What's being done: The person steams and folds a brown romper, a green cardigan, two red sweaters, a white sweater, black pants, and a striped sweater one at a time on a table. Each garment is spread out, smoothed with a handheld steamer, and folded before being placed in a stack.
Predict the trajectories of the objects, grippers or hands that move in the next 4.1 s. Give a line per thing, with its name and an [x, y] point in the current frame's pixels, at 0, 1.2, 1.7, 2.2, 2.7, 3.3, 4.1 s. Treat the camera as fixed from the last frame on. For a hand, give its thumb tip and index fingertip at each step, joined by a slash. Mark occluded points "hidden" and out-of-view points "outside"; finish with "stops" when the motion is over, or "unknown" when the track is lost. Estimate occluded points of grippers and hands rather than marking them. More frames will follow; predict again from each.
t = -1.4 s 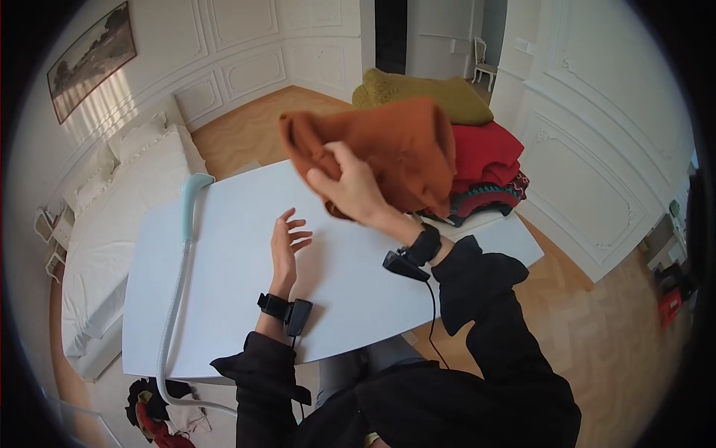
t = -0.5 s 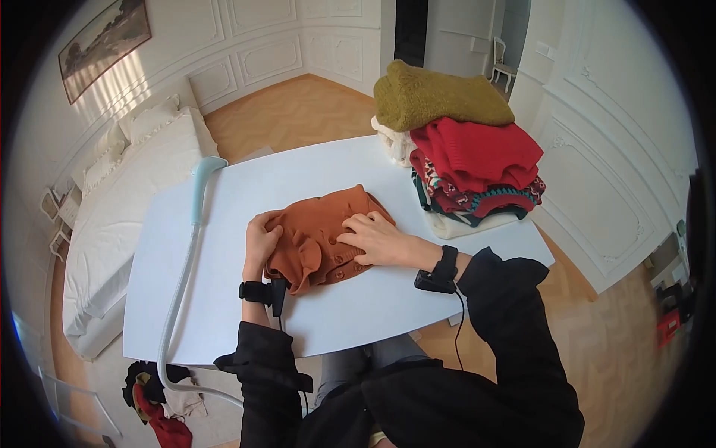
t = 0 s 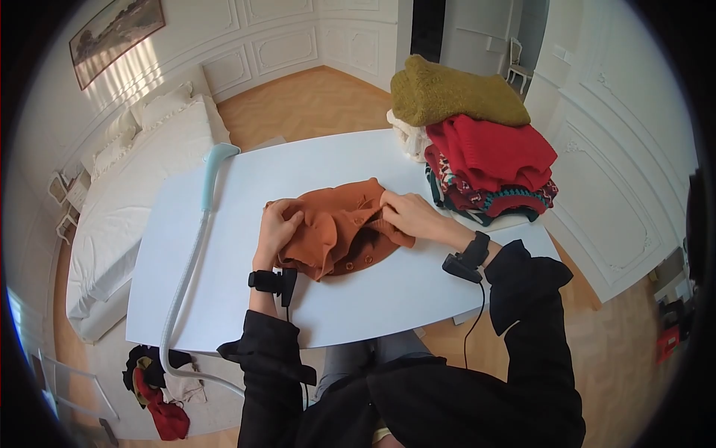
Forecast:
rust-brown knit romper: [339, 227] [342, 229] [345, 218] [345, 198] [412, 223] [340, 247] [335, 228]
left hand: [298, 214]/[300, 203] [313, 217]/[305, 210] [271, 196]/[269, 189] [209, 152]/[198, 119] [159, 164]/[145, 118] [292, 233]/[294, 219] [318, 234]/[317, 213]
right hand: [387, 210]/[389, 208] [382, 249]/[385, 232] [400, 162]/[394, 156] [430, 121]/[433, 98] [507, 21]/[509, 9] [383, 196]/[377, 187] [361, 197]/[351, 181]

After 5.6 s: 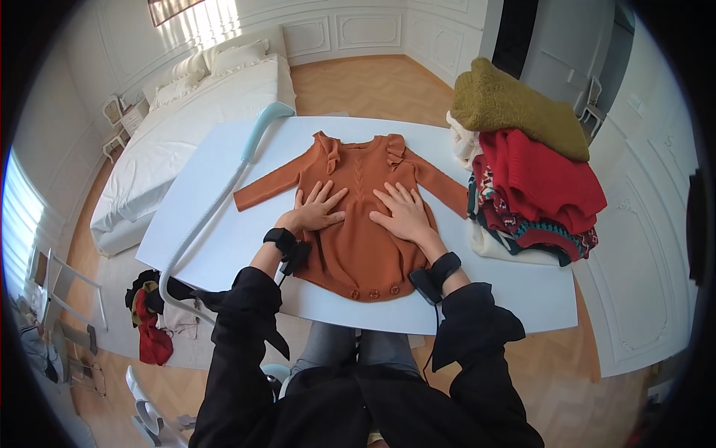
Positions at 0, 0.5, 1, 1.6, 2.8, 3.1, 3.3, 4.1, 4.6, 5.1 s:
light blue handheld steamer: [265, 120] [265, 120] [265, 120] [265, 120] [269, 113] [259, 93] [260, 81] [312, 191] [342, 176] [368, 156]

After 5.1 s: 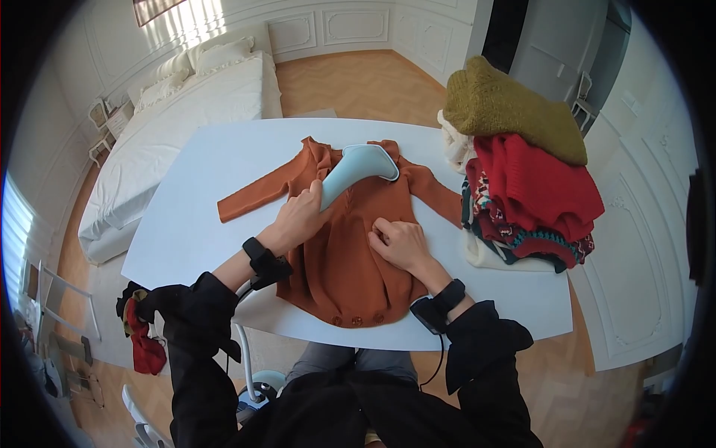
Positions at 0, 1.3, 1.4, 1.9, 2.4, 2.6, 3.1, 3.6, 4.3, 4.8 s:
rust-brown knit romper: [354, 227] [356, 205] [351, 207] [346, 210] [347, 210] [347, 209] [344, 211] [341, 211] hidden hidden
light blue handheld steamer: [356, 166] [349, 170] [343, 183] [327, 228] [302, 265] [285, 267] [275, 210] [276, 175] [321, 147] [285, 152]
left hand: [330, 209]/[316, 195] [329, 205]/[312, 190] [316, 223]/[305, 203] [276, 278]/[276, 240] [242, 307]/[249, 268] [227, 309]/[234, 271] [232, 264]/[230, 230] [254, 217]/[246, 201] [302, 182]/[294, 168] [264, 189]/[259, 178]
right hand: [373, 233]/[381, 234] [405, 196]/[418, 178] [405, 196]/[418, 178] [408, 196]/[418, 178] [417, 196]/[415, 179] [420, 197]/[415, 179] [377, 204]/[373, 190] [375, 206]/[372, 195] unknown

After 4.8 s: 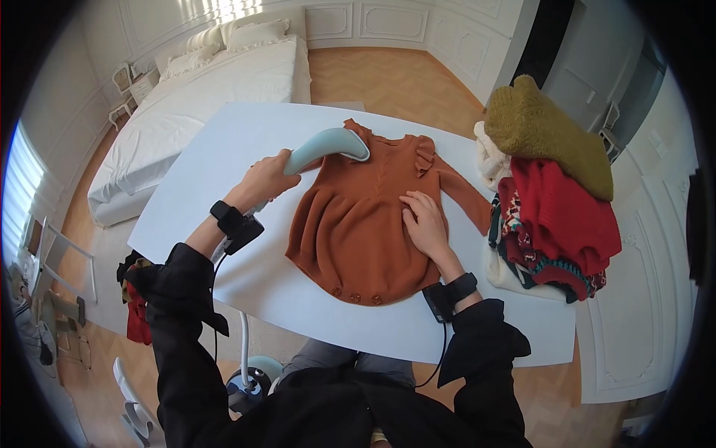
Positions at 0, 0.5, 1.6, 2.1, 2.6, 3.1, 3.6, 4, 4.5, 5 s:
light blue handheld steamer: [326, 143] [279, 157] [267, 170] [324, 212] [341, 219] [365, 172] [364, 170] [350, 177] [317, 162] [309, 166]
left hand: [295, 177]/[290, 164] [245, 197]/[242, 178] [228, 215]/[225, 190] [265, 250]/[271, 217] [282, 262]/[291, 227] [334, 213]/[322, 193] [334, 212]/[323, 190] [314, 221]/[305, 199] [277, 219]/[273, 193] [263, 227]/[260, 198]

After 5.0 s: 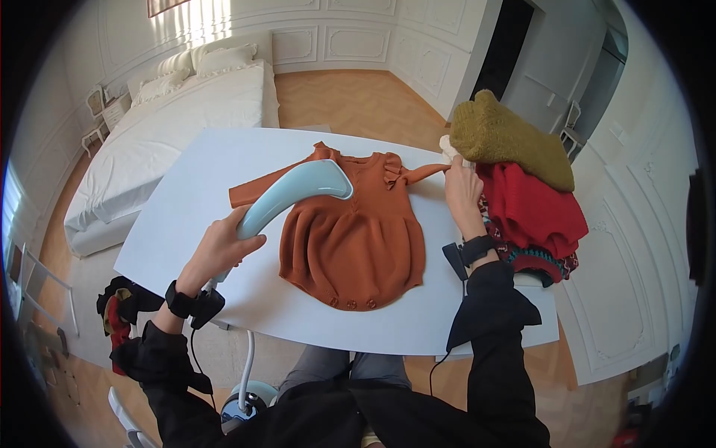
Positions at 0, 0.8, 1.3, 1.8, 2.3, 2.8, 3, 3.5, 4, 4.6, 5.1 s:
light blue handheld steamer: [301, 183] [298, 176] [365, 164] [379, 166] [342, 169] [307, 176] [296, 178] [327, 183] [367, 173] [310, 116] [274, 109]
left hand: [263, 239]/[256, 214] [260, 232]/[255, 207] [337, 199]/[326, 184] [359, 194]/[350, 177] [313, 199]/[306, 183] [274, 214]/[269, 193] [262, 219]/[258, 195] [292, 219]/[289, 197] [339, 202]/[335, 181] [295, 150]/[286, 142] [264, 134]/[256, 134]
right hand: [451, 172]/[455, 169] [370, 225]/[368, 213] [375, 223]/[376, 214] unknown

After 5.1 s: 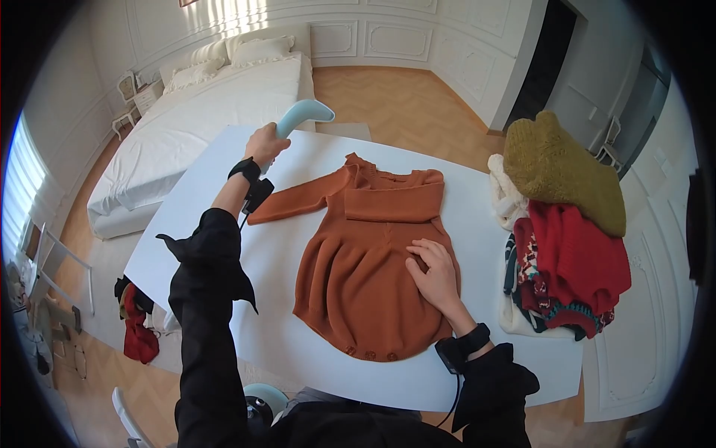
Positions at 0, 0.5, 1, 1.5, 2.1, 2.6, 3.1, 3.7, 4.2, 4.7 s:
rust-brown knit romper: [378, 256] [378, 256] [378, 256] [388, 272] [396, 290] [397, 292] [399, 291] [395, 291] [396, 289] [395, 295]
light blue handheld steamer: [300, 113] [300, 125] [294, 135] stops
left hand: [287, 142]/[279, 141] [291, 153]/[280, 146] [348, 230]/[362, 208] [370, 324]/[388, 297] [308, 257]/[308, 233] [301, 272]/[289, 267] [349, 244]/[357, 230] [243, 289]/[240, 269] [238, 277]/[254, 261] [269, 215]/[276, 207]
right hand: [411, 261]/[412, 250] [411, 260]/[413, 250] [411, 261]/[413, 251] [423, 285]/[421, 272] [438, 306]/[435, 292] [438, 305]/[434, 291] [438, 305]/[435, 292] [386, 251]/[386, 248] [376, 278]/[373, 256] [440, 293]/[440, 274]

